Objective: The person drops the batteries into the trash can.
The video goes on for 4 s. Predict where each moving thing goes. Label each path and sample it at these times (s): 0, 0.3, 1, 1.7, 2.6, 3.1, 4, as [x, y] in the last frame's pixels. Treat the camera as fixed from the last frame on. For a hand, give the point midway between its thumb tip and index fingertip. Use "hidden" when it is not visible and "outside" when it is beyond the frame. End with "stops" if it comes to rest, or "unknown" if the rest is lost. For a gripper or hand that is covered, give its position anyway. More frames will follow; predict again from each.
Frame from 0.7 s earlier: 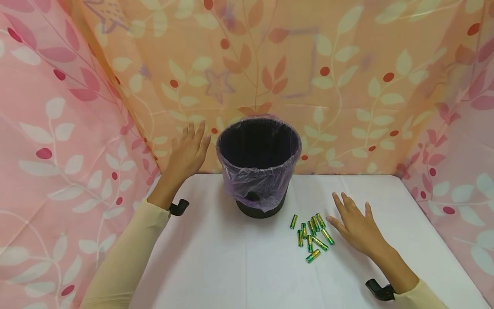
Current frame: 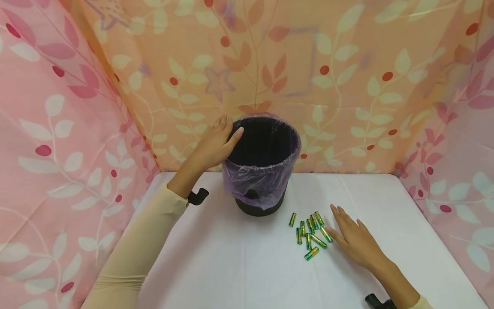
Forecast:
right hand: [330, 218] [331, 221] [330, 234] [330, 244] [329, 241] [330, 242] [325, 233]

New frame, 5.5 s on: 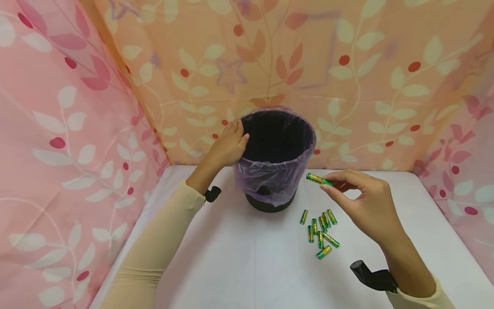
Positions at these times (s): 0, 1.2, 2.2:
green and gold battery: [319, 179] [305, 145] [287, 135]
right hand: [325, 186] [310, 147] [290, 134]

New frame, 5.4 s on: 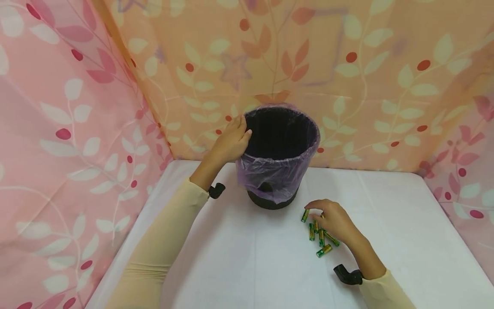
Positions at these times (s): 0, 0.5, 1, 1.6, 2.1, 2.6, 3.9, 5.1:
green and gold battery: [305, 215] [305, 215] [305, 217] [307, 219] [307, 218] [305, 214] [308, 209] [306, 173]
right hand: [309, 214] [308, 217] [306, 218] [310, 220] [310, 220] [308, 217] [311, 209] [306, 172]

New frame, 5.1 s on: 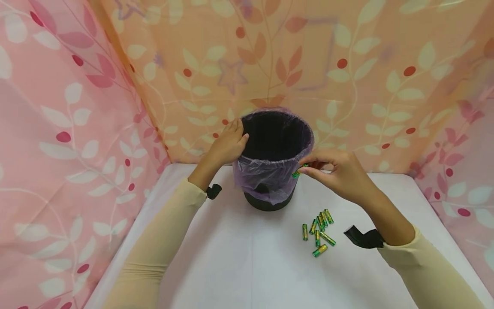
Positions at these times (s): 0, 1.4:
right hand: [301, 172] [274, 132]

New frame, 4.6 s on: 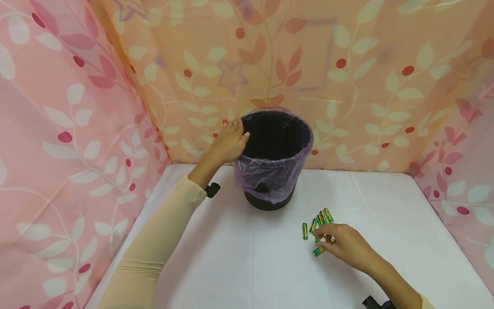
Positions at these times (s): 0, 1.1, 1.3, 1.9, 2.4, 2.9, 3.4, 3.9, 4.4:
green and gold battery: [320, 250] [320, 251] [320, 252] [320, 253] [320, 245] [322, 230] [319, 203] [309, 177] [301, 153]
right hand: [316, 244] [322, 255] [322, 257] [322, 258] [322, 249] [323, 235] [319, 208] [312, 183] [304, 157]

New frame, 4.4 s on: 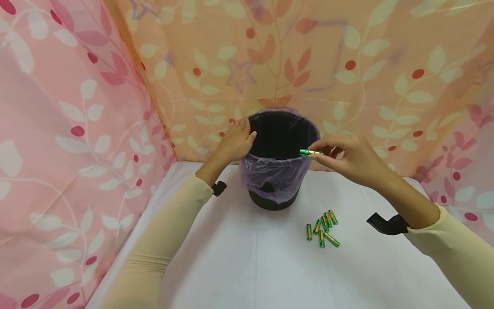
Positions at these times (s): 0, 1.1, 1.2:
green and gold battery: [310, 153] [292, 135] [290, 135]
right hand: [311, 157] [291, 133] [289, 133]

